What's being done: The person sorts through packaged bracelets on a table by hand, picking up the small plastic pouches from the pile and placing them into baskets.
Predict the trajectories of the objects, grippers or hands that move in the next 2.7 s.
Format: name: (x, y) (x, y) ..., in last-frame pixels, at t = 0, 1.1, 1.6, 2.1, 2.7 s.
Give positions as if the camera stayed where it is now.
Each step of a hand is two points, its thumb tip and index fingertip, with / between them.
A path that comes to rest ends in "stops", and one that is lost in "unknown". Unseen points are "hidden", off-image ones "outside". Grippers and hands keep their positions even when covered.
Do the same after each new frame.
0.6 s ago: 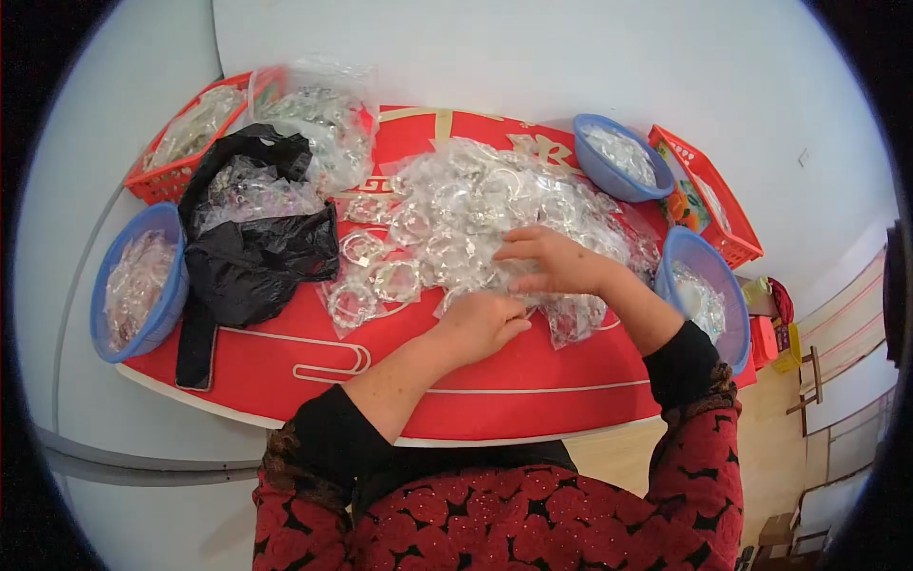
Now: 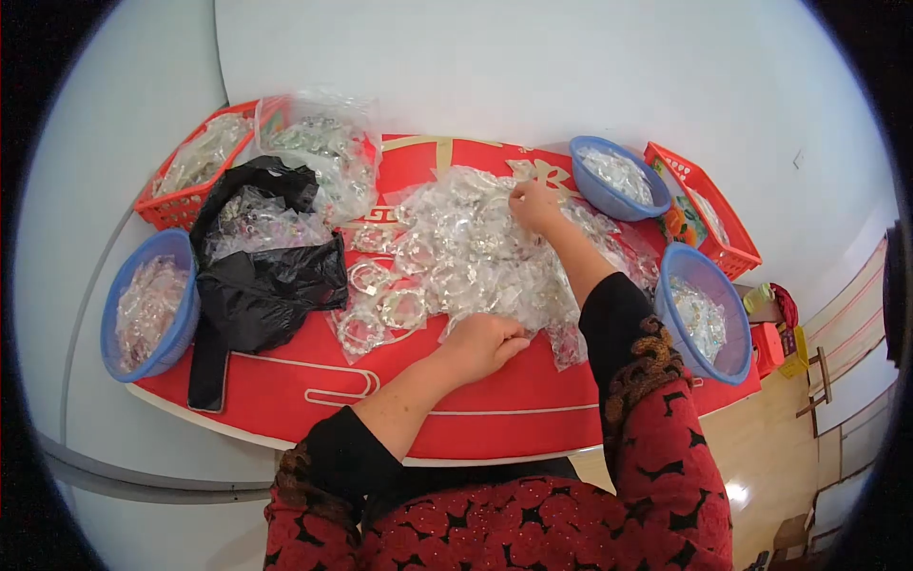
clear pouch with silver bracelet: (468, 320) (492, 277) (510, 304) (642, 180) hidden
clear pouch with silver bracelet: (498, 204) (558, 287) (528, 300) (649, 184) hidden
left hand: (525, 345)/(516, 342) (483, 280)/(483, 274) (519, 312)/(516, 300) (497, 290)/(496, 291) (488, 289)/(489, 292)
right hand: (513, 197)/(518, 195) (578, 272)/(579, 257) (548, 302)/(542, 301) (663, 206)/(661, 208) (535, 310)/(530, 286)

